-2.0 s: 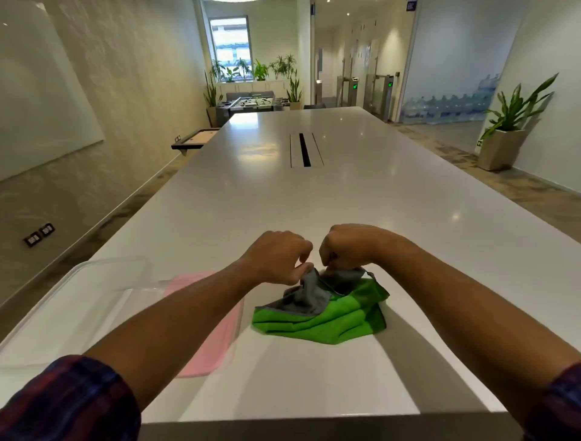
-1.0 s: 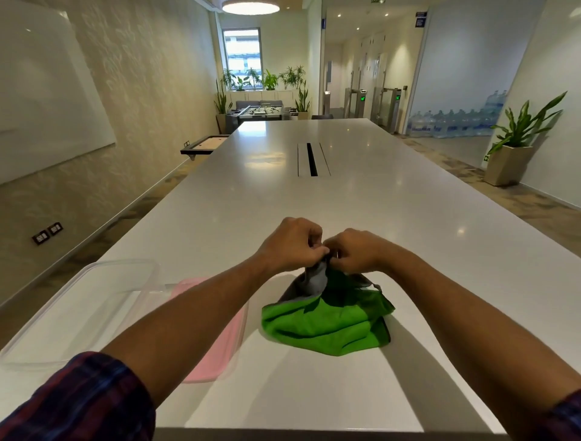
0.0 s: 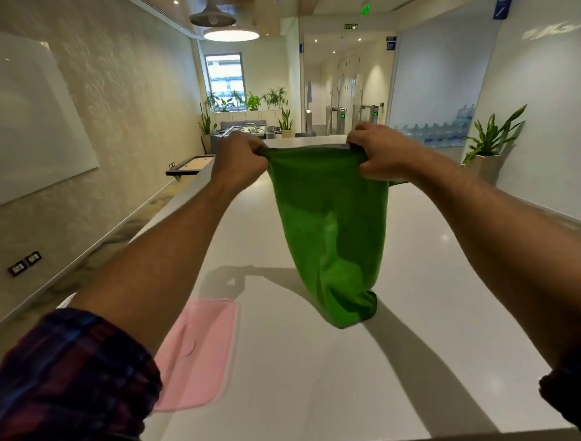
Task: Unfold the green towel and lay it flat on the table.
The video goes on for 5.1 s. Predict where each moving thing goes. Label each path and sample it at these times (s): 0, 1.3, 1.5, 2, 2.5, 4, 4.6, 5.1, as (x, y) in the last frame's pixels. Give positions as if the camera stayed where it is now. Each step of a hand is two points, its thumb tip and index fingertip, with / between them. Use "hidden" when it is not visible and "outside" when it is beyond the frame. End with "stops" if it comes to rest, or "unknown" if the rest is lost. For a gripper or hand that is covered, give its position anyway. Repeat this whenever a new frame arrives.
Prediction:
green and gray towel: (330, 229) (316, 226) (320, 202) (357, 218) (335, 242) (334, 275) (330, 302) (328, 301)
left hand: (259, 161)/(267, 148) (246, 115)/(247, 136) (247, 121)/(250, 132) (342, 152)/(334, 119) (322, 143)/(322, 139) (252, 266)/(254, 267) (317, 282)/(297, 265) (318, 334)/(295, 272)
right hand: (361, 165)/(348, 152) (379, 137)/(380, 135) (379, 110)/(385, 113) (312, 136)/(318, 130) (323, 210)/(322, 199) (408, 278)/(397, 272) (340, 273)/(341, 256) (348, 329)/(337, 271)

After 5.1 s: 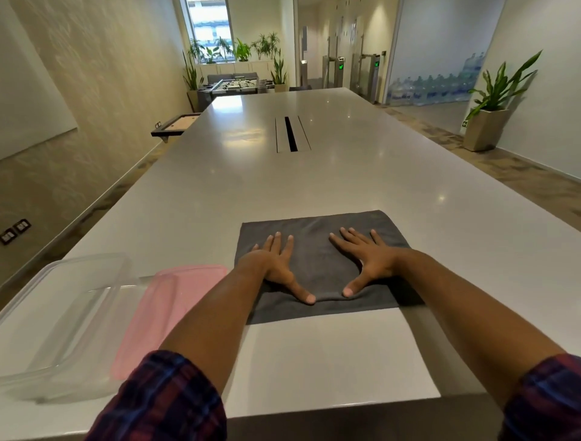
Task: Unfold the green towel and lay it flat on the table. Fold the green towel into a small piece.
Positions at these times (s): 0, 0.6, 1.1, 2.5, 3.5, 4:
left hand: (313, 299)/(289, 236) (307, 251)/(284, 230) (308, 234)/(307, 220) (288, 231)/(270, 217) (268, 228)/(266, 223) (260, 231)/(266, 225)
right hand: (344, 293)/(333, 234) (325, 248)/(327, 228) (314, 236)/(315, 216) (350, 222)/(361, 216) (378, 222)/(372, 219) (372, 226)/(363, 217)

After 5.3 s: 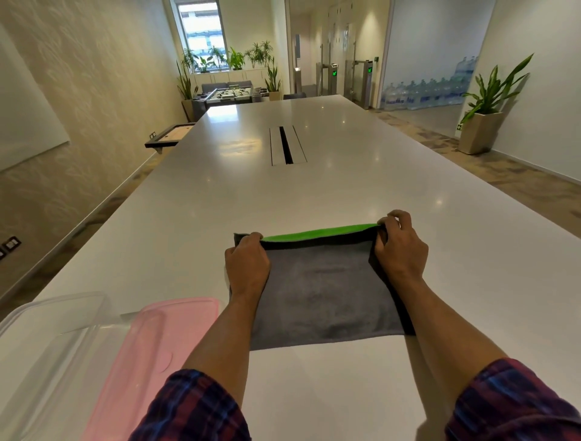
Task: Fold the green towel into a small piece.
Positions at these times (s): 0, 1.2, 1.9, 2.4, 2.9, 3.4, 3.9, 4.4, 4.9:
green and gray towel: (320, 285) (329, 308) (334, 312) (339, 317) (339, 320) (334, 312) stops
left hand: (252, 247)/(259, 239) (234, 291)/(232, 288) (225, 332)/(232, 327) (219, 338)/(228, 331) (232, 372)/(227, 349) (301, 314)/(280, 307) (326, 294)/(312, 265) (283, 272)/(276, 252) (280, 267)/(275, 249)
right hand: (384, 234)/(385, 229) (400, 280)/(406, 274) (444, 328)/(430, 317) (459, 335)/(449, 325) (453, 351)/(451, 335) (385, 311)/(394, 303) (351, 284)/(345, 261) (355, 270)/(353, 248) (365, 261)/(375, 242)

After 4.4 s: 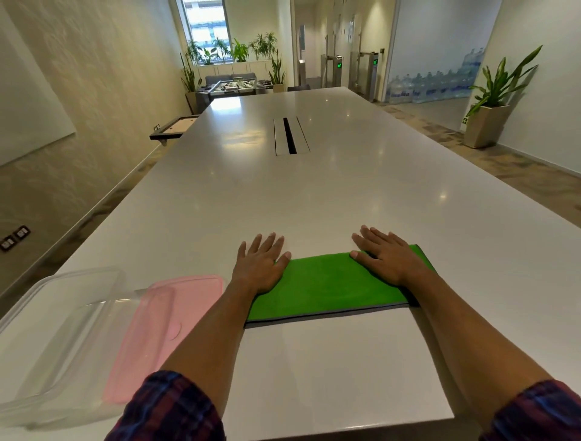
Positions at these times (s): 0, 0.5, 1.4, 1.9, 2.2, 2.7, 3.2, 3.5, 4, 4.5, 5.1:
green and gray towel: (329, 285) (329, 285) (329, 285) (329, 285) (342, 282) (337, 283) (312, 293) (288, 288) (284, 284) stops
left hand: (286, 253)/(280, 235) (284, 249)/(279, 232) (318, 269)/(302, 245) (289, 264)/(269, 244) (288, 264)/(269, 244) (288, 263)/(268, 245) (271, 254)/(269, 252) (250, 227)/(261, 238) (264, 255)/(260, 254) (252, 266)/(245, 266) (246, 261)/(241, 261)
right hand: (355, 251)/(354, 232) (365, 244)/(375, 227) (326, 262)/(332, 241) (405, 245)/(410, 246) (399, 259)/(425, 262) (373, 248)/(380, 235) (292, 246)/(292, 246) (271, 251)/(270, 247) (272, 247)/(274, 246) (258, 247)/(261, 249) (260, 259)/(254, 253)

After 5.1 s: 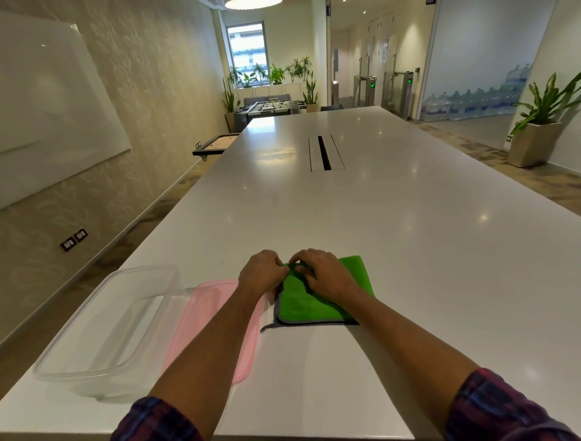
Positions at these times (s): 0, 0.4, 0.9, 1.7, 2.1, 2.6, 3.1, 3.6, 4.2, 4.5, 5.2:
green and gray towel: (322, 292) (319, 293) (321, 294) (351, 285) (350, 289) (350, 289) (356, 285) (332, 280) (316, 289) (313, 292) (307, 296)
left hand: (286, 268)/(281, 269) (278, 270)/(275, 269) (284, 268)/(277, 262) (297, 268)/(302, 263) (338, 261)/(335, 247) (337, 272)/(322, 253) (334, 272)/(322, 255) (312, 272)/(313, 255) (287, 265)/(290, 267) (287, 243)/(287, 262) (289, 260)/(289, 262)
right hand: (298, 267)/(293, 261) (295, 272)/(293, 260) (296, 271)/(297, 266) (302, 280)/(298, 266) (337, 260)/(336, 244) (354, 259)/(356, 246) (362, 250)/(387, 262) (337, 236)/(349, 235) (295, 257)/(299, 251) (290, 262)/(294, 256) (290, 274)/(294, 254)

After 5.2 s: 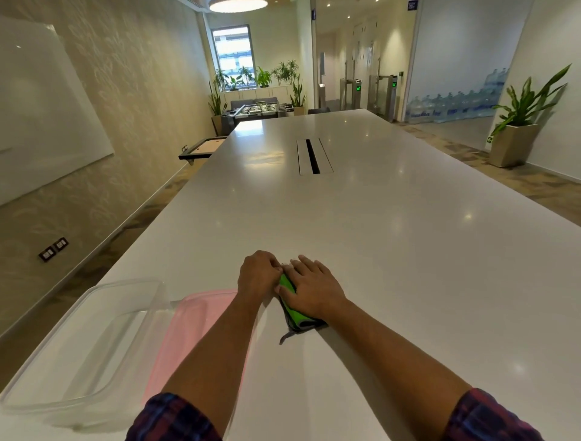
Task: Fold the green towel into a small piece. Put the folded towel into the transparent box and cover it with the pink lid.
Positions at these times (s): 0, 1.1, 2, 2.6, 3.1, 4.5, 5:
green and gray towel: (298, 305) (299, 298) (280, 269) (199, 267) (97, 305) (104, 351) (104, 351)
left hand: (278, 269)/(278, 271) (280, 268)/(277, 268) (275, 243)/(270, 258) (202, 239)/(191, 253) (121, 271)/(100, 286) (161, 262)/(158, 270) (216, 294)/(220, 288)
right hand: (280, 284)/(284, 261) (296, 271)/(296, 257) (287, 245)/(296, 243) (222, 238)/(222, 242) (145, 269)/(150, 271) (180, 270)/(173, 270) (235, 295)/(236, 289)

